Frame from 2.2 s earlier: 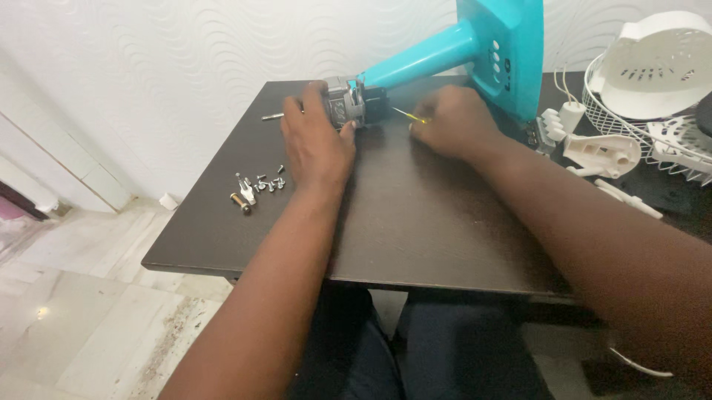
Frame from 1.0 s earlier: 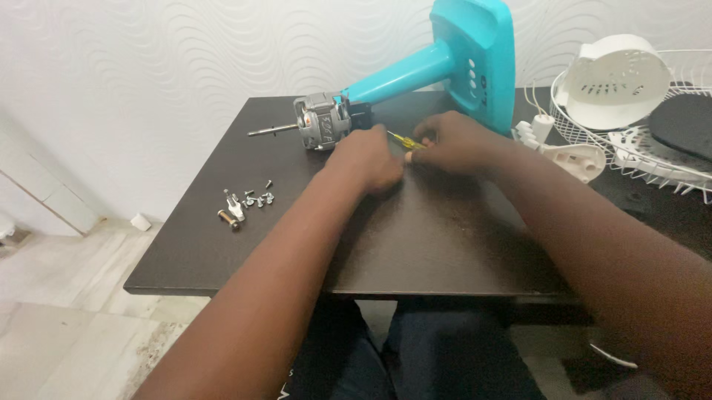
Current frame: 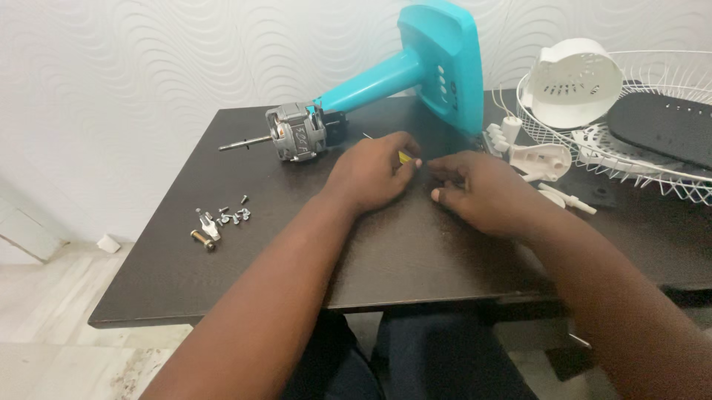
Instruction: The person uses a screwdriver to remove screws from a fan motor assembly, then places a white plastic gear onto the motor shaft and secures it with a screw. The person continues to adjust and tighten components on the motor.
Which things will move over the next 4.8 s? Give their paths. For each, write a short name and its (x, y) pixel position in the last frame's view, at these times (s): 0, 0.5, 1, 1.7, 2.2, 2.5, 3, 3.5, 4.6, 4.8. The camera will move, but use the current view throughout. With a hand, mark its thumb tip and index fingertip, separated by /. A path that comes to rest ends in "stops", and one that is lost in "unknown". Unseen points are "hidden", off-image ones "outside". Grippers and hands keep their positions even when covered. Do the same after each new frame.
yellow-handled screwdriver: (400, 157) (404, 156) (405, 155) (404, 160) (367, 148) stops
round white plastic gear: hidden hidden (550, 197) (479, 191) (435, 166) (421, 154) (392, 141) (378, 118) (349, 122) (348, 123)
left hand: (415, 163)/(412, 152) (417, 166)/(414, 158) (416, 165)/(414, 158) (404, 149)/(401, 141) (379, 127)/(375, 121) (351, 109)/(348, 101) (313, 107)/(281, 93) (312, 115)/(281, 103) (297, 109)/(274, 109) (294, 110)/(282, 104)
right hand: (436, 194)/(432, 165) (512, 194)/(518, 183) (530, 206)/(564, 185) (481, 204)/(485, 191) (439, 172)/(442, 164) (432, 155)/(424, 150) (394, 142)/(398, 135) (385, 119)/(386, 110) (355, 126)/(354, 117) (355, 128)/(354, 116)

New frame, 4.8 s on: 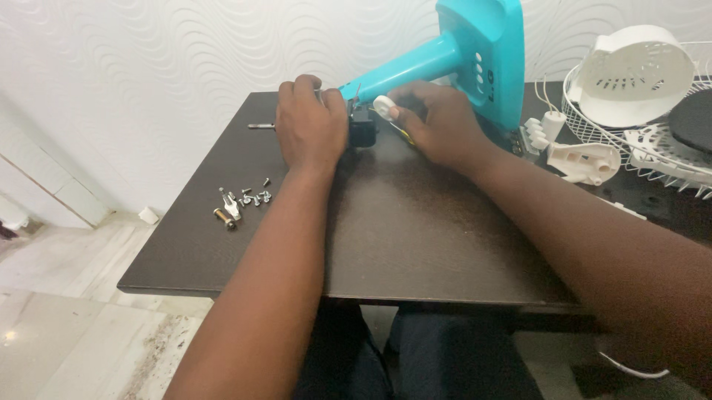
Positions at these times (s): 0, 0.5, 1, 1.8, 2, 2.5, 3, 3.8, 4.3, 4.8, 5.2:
round white plastic gear: (384, 107) (382, 107) (379, 112) (374, 103) (369, 104) (363, 112) (350, 117) stops
left hand: (328, 90)/(316, 85) (334, 91)/(326, 86) (342, 91)/(333, 87) (322, 83)/(315, 79) (323, 79)/(311, 77) (320, 82)/(309, 71) (312, 76)/(303, 66) (313, 80)/(305, 71) (311, 79)/(305, 71) (313, 79)/(306, 73) (310, 82)/(306, 78)
right hand: (391, 113)/(391, 100) (392, 112)/(389, 101) (390, 116)/(383, 106) (377, 139)/(377, 91) (379, 138)/(374, 96) (365, 158)/(365, 105) (364, 144)/(365, 85) (364, 146)/(377, 84) (365, 139)/(389, 91) (395, 123)/(410, 113) (370, 153)/(366, 116)

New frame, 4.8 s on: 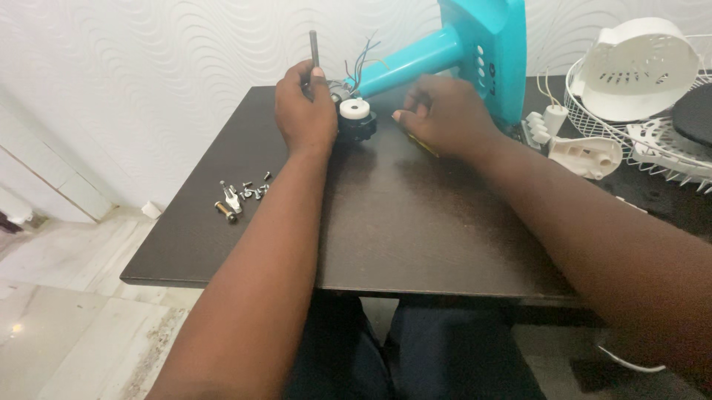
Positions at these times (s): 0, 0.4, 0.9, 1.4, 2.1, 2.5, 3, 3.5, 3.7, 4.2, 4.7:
left hand: (317, 72)/(310, 65) (314, 75)/(311, 71) (316, 80)/(311, 77) (314, 118)/(304, 107) (303, 195)/(276, 194) (279, 193)/(259, 196) (274, 193)/(257, 191) (272, 198)/(243, 203) (269, 194)/(230, 188) (255, 190)/(236, 196) (258, 191)/(240, 199)
right hand: (399, 116)/(414, 106) (374, 146)/(370, 108) (359, 152)/(361, 105) (360, 147)/(369, 101) stops

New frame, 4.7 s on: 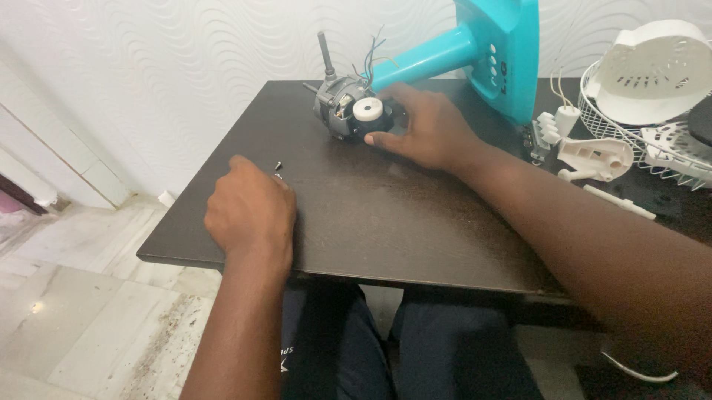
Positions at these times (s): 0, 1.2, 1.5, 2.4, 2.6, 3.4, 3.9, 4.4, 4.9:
left hand: (267, 179)/(250, 187) (356, 101)/(354, 87) (357, 103)/(357, 86) (359, 104)/(358, 82) (361, 104)/(359, 81) (359, 104)/(353, 101) (366, 104)/(361, 99) (369, 105)/(366, 93) (364, 108)/(366, 99)

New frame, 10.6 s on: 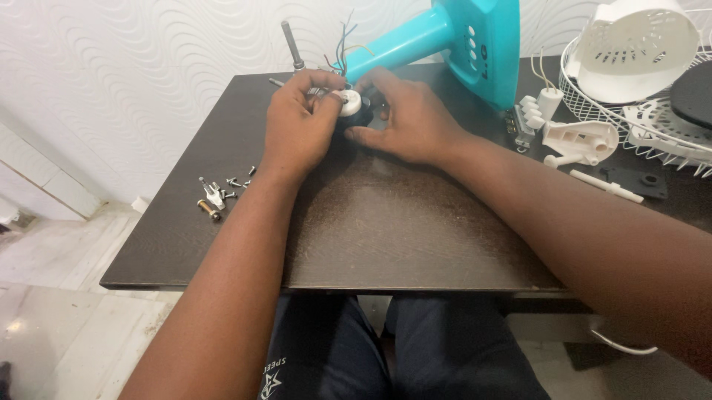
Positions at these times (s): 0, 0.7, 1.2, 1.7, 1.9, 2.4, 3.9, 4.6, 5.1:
left hand: (336, 97)/(338, 86) (339, 97)/(335, 90) (333, 101)/(335, 91) (338, 101)/(347, 92) (334, 101)/(335, 92) (338, 99)/(350, 92) (356, 108)/(352, 92) (352, 105)/(348, 89) (353, 102)/(337, 87)

